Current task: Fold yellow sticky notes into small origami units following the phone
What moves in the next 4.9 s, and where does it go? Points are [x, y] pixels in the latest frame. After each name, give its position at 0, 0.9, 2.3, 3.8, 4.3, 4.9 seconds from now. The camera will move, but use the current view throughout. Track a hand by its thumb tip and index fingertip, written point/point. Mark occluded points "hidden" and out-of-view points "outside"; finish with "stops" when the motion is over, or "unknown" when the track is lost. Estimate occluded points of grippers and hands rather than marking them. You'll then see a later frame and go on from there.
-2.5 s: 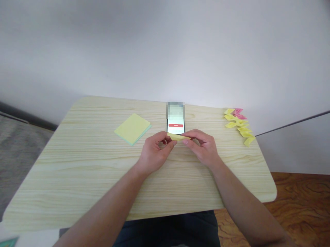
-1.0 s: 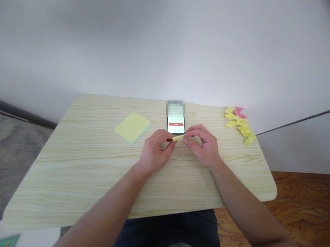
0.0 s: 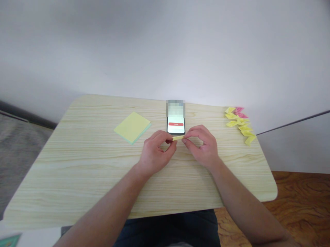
left hand: [175, 142]/[175, 143] [174, 143]/[176, 143] [175, 143]/[178, 143] [178, 140]/[176, 136] stops
right hand: [186, 139]/[184, 138] [186, 140]/[184, 138] [187, 141]/[186, 138] [182, 145]/[179, 144] [183, 145]/[179, 144] [184, 140]/[182, 142]

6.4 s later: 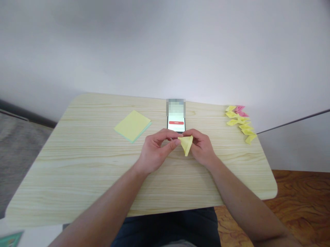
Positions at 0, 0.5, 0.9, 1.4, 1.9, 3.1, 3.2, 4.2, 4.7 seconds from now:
folded yellow sticky note: [186, 144] [183, 143] [180, 140] [179, 142] [183, 136] [182, 138] [180, 138] [182, 139] [183, 138]
left hand: [181, 142]/[183, 137] [179, 139]/[179, 137] [176, 135]/[174, 135] [174, 138]/[174, 138] [179, 142]/[177, 128] [178, 141]/[175, 137] [178, 141]/[174, 134] [177, 138]/[176, 142] [177, 138]/[177, 141]
right hand: [182, 141]/[182, 138] [183, 141]/[178, 143] [182, 139]/[181, 141] [181, 140]/[181, 142] [185, 133]/[185, 139] [183, 141]/[180, 137] [183, 141]/[181, 137] [182, 142]/[180, 138] [182, 148]/[182, 135]

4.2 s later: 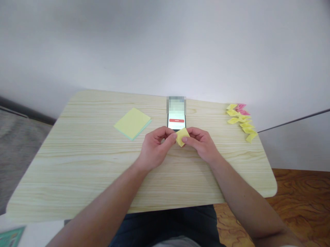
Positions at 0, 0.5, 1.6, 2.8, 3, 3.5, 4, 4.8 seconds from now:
folded yellow sticky note: [182, 137] [183, 136] [183, 135] [182, 145] [182, 145] [183, 146] [183, 145] [179, 139]
left hand: [177, 136]/[176, 139] [177, 135]/[177, 138] [179, 138]/[180, 138] [180, 139]/[179, 144] [181, 139]/[179, 144] [182, 141]/[181, 140] [180, 141]/[181, 140] [179, 138]/[177, 138]
right hand: [183, 139]/[180, 136] [182, 145]/[182, 132] [188, 130]/[185, 132] [184, 138]/[184, 142] [183, 139]/[184, 139] [184, 138]/[185, 141] [183, 139]/[184, 141] [183, 138]/[183, 139]

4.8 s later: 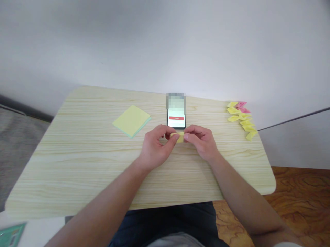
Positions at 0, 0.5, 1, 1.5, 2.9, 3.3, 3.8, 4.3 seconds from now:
left hand: [179, 136]/[177, 136] [175, 132]/[175, 135] [178, 134]/[176, 133] [179, 136]/[176, 135] [179, 136]/[172, 139] [180, 134]/[174, 138] [180, 132]/[175, 144] [179, 132]/[173, 144]
right hand: [183, 135]/[183, 136] [186, 132]/[185, 134] [186, 131]/[182, 131] [185, 131]/[182, 129] [184, 134]/[184, 135] [184, 137]/[186, 143] [185, 133]/[186, 142] [181, 139]/[182, 146]

